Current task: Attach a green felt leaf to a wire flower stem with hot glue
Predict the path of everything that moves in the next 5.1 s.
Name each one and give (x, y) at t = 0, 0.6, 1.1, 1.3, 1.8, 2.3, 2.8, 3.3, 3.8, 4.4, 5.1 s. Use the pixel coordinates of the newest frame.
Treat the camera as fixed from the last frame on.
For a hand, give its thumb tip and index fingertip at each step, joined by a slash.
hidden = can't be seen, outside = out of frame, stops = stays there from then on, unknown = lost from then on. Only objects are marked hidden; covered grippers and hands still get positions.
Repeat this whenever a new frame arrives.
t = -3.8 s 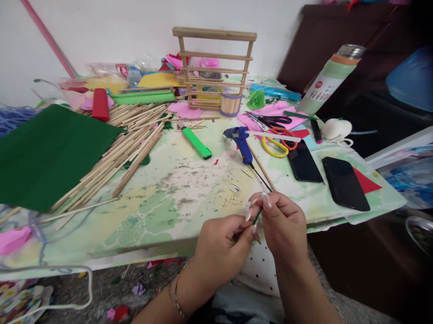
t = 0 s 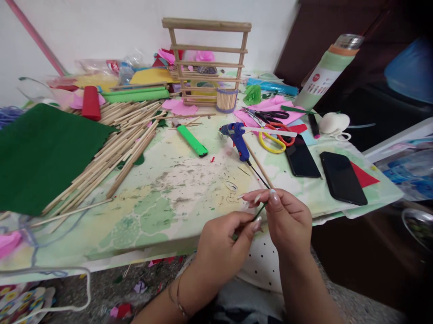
green wrapped wire stem: (258, 213) (255, 207) (253, 207) (250, 207) (255, 214) (252, 214) (249, 214) (250, 211) (259, 221) (256, 218) (254, 215)
left hand: (254, 220)/(258, 222) (236, 222)/(249, 214) (236, 222)/(246, 210) (241, 221)/(250, 221) (262, 229)/(262, 248) (258, 224)/(259, 242) (257, 224)/(256, 241) (252, 224)/(255, 239) (254, 239)/(252, 254) (253, 236)/(252, 252) (258, 229)/(261, 246)
right hand: (269, 192)/(258, 200) (275, 188)/(262, 194) (266, 186)/(258, 195) (265, 182)/(260, 190) (264, 193)/(259, 204) (264, 196)/(249, 198) (252, 206)/(243, 206) (275, 188)/(252, 191) (271, 190)/(261, 201) (277, 191)/(260, 204) (277, 188)/(255, 191)

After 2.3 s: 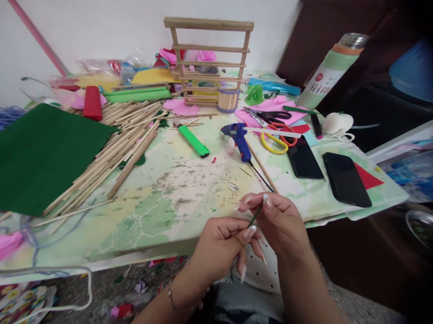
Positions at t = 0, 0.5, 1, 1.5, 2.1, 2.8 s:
green wrapped wire stem: (255, 217) (252, 217) (253, 213) (262, 224) (259, 221) (257, 217)
left hand: (261, 227)/(262, 245) (260, 227)/(259, 244) (255, 227)/(257, 242) (257, 242)/(255, 257) (256, 239)/(255, 255) (261, 232)/(263, 249)
right hand: (267, 199)/(251, 200) (255, 209)/(245, 208) (278, 190)/(255, 193) (274, 192)/(264, 203) (281, 194)/(263, 206) (280, 190)/(258, 193)

